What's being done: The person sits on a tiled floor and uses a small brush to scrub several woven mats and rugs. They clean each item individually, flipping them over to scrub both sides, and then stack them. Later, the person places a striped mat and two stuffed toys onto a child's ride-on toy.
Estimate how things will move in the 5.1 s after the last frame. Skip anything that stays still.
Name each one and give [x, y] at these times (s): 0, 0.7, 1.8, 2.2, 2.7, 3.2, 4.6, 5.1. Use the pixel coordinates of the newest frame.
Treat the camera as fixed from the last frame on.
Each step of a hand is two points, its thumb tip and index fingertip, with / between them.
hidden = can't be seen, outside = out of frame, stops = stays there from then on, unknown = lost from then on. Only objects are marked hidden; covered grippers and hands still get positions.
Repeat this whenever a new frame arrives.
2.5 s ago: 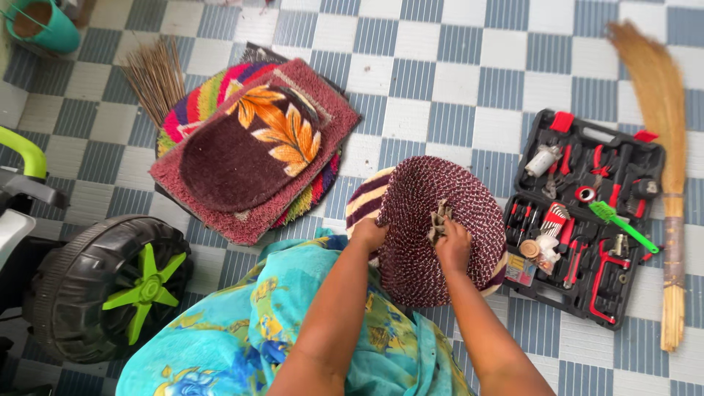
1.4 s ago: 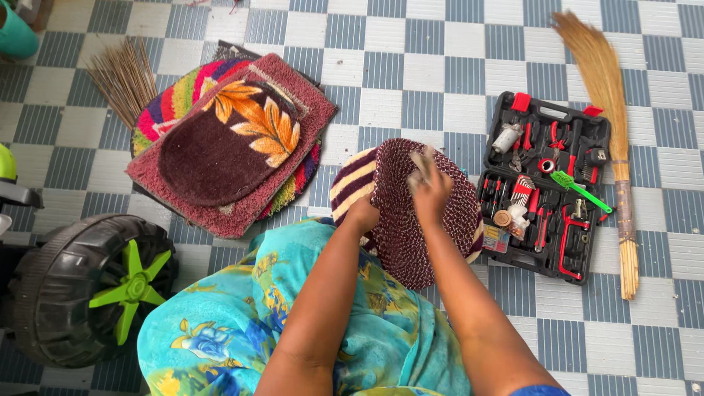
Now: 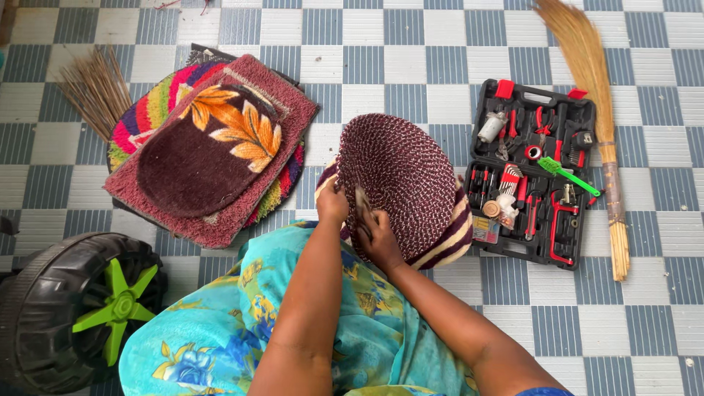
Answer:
small beige cleaning rag: [364, 209] [380, 185] [418, 235] [388, 175] [398, 251] [346, 146] [371, 225] [437, 239]
left hand: [343, 187]/[336, 177] [337, 186]/[332, 175] [337, 187]/[332, 176] [340, 192]/[333, 182] [341, 192]/[335, 183] [340, 207]/[341, 184] [360, 192]/[358, 183] [357, 188]/[357, 181]
right hand: [360, 230]/[361, 207] [387, 210]/[388, 197] [431, 227]/[426, 228] [393, 189]/[387, 184] [410, 245]/[404, 244] [353, 155]/[341, 143] [373, 233]/[371, 221] [446, 236]/[443, 234]

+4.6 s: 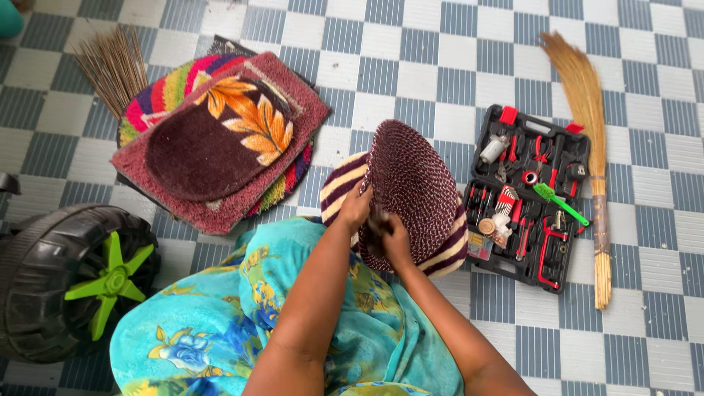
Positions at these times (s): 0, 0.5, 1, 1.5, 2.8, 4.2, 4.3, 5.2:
round maroon and white braided mat: [409, 194] [408, 193] [396, 190] [296, 156] [205, 123] [219, 133] stops
oval purple and cream striped mat: [343, 187] [343, 187] [343, 187] [343, 187] [343, 187] [411, 215] [413, 221] [394, 202]
small beige cleaning rag: [378, 222] [441, 241] [430, 228] [359, 169] [407, 184] [416, 214] [412, 215] [336, 196]
left hand: [371, 188]/[369, 180] [369, 184]/[369, 178] [361, 179]/[357, 171] [256, 172]/[254, 167] [256, 160]/[243, 152] [369, 203]/[354, 197] [373, 205]/[362, 203] [330, 196]/[314, 199]
right hand: [381, 229]/[379, 218] [450, 239]/[447, 237] [434, 213]/[445, 217] [363, 154]/[372, 151] [412, 182]/[417, 176] [387, 238]/[407, 213] [398, 237]/[408, 215] [345, 218]/[330, 199]

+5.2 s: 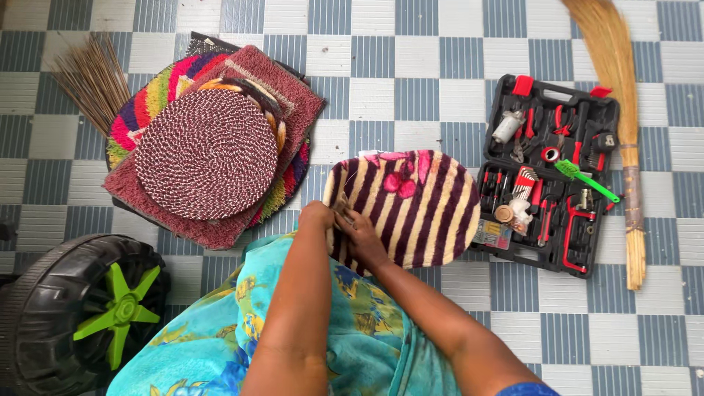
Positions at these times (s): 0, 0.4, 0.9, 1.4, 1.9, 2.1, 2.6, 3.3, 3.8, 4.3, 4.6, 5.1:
oval purple and cream striped mat: [403, 210] [397, 211] [399, 212] [393, 211] [405, 202] [408, 205] [407, 205] [403, 200] [399, 193] [405, 201] [403, 206] [401, 211]
small beige cleaning rag: [341, 210] [443, 208] [354, 185] [454, 166] [373, 208] [349, 234] [443, 258] [370, 158] [499, 197] [394, 184] [354, 203] [423, 264]
left hand: [335, 207]/[318, 210] [322, 215]/[319, 211] [342, 206]/[335, 197] [331, 208]/[333, 198] [343, 222]/[335, 219] [339, 216]/[336, 213] [334, 217]/[332, 212] [332, 216]/[331, 211] [333, 210]/[334, 205] [347, 198]/[338, 199] stops
right hand: [352, 233]/[335, 215] [440, 207]/[445, 213] [365, 186]/[358, 176] [445, 179]/[447, 176] [384, 223]/[380, 214] [358, 245]/[352, 237] [445, 254]/[445, 259] [373, 167]/[364, 165] [490, 193]/[495, 197] [395, 200]/[403, 177] [363, 217]/[357, 204] [427, 261]/[425, 262]

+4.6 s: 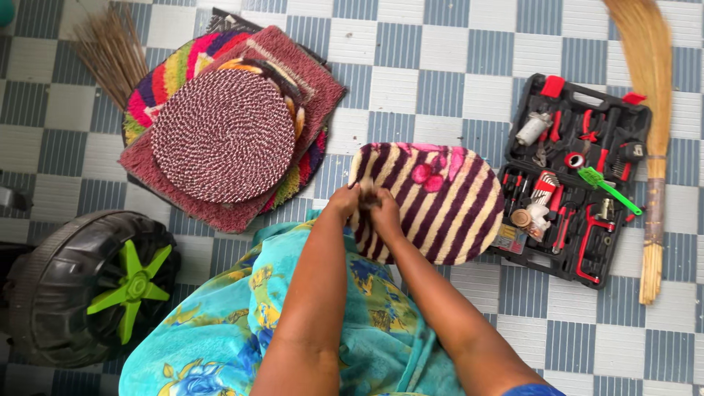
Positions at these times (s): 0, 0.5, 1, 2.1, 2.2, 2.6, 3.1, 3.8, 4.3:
oval purple and cream striped mat: [426, 202] [430, 202] [418, 194] [243, 161] [258, 160] [276, 156] [266, 172] hidden hidden
small beige cleaning rag: [367, 192] [436, 256] [467, 250] hidden hidden hidden hidden hidden hidden
left hand: [357, 184]/[355, 188] [357, 189]/[353, 188] [359, 176]/[355, 173] [191, 193]/[176, 185] [217, 193]/[200, 186] [241, 197]/[231, 196] [252, 235]/[226, 233] unknown
right hand: [377, 207]/[370, 194] [440, 252]/[438, 253] [475, 238]/[466, 238] [274, 130]/[274, 124] [282, 141]/[284, 139] [310, 162]/[316, 161] [300, 169]/[307, 164] unknown

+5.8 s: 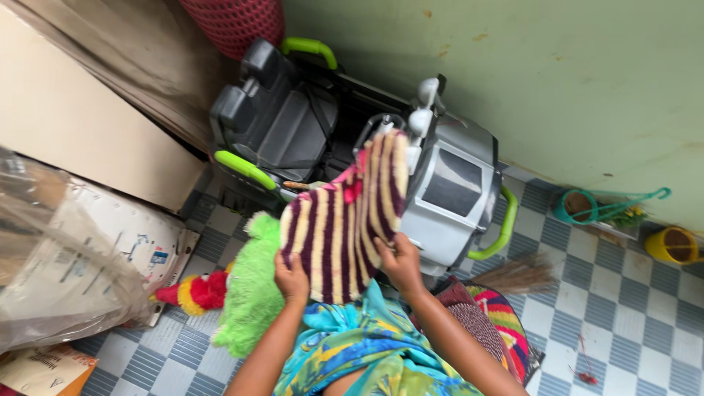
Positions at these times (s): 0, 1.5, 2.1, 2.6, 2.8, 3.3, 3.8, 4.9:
oval purple and cream striped mat: [344, 229] [334, 160] [345, 111] [386, 72] [382, 78] [369, 93] [373, 100] [351, 97]
left hand: [295, 253]/[282, 246] [293, 193]/[284, 192] [321, 164]/[312, 158] [358, 129]/[349, 124] [356, 130]/[347, 125] [349, 124]/[344, 124] [351, 156]/[348, 154] [263, 270]/[214, 262]
right hand: [378, 241]/[383, 239] [363, 136]/[368, 134] [386, 87]/[383, 79] [426, 61]/[432, 58] [423, 63]/[433, 54] [396, 105]/[398, 92] [399, 108]/[400, 92] [329, 193]/[328, 185]

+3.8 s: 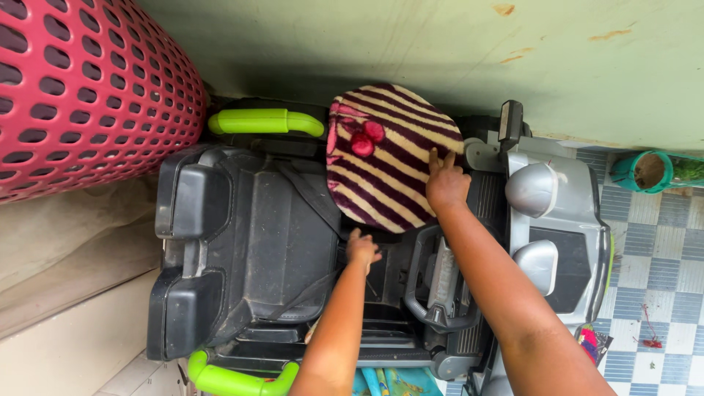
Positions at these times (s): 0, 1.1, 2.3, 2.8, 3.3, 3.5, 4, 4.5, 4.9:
oval purple and cream striped mat: [392, 156] [374, 218] stops
fluffy green teddy bear: [278, 388] [278, 388] outside outside outside outside outside outside outside
left hand: [371, 240]/[364, 230] outside outside unknown
right hand: [438, 177]/[436, 149] outside outside outside outside outside [127, 346]/[85, 300] outside/[57, 365] outside

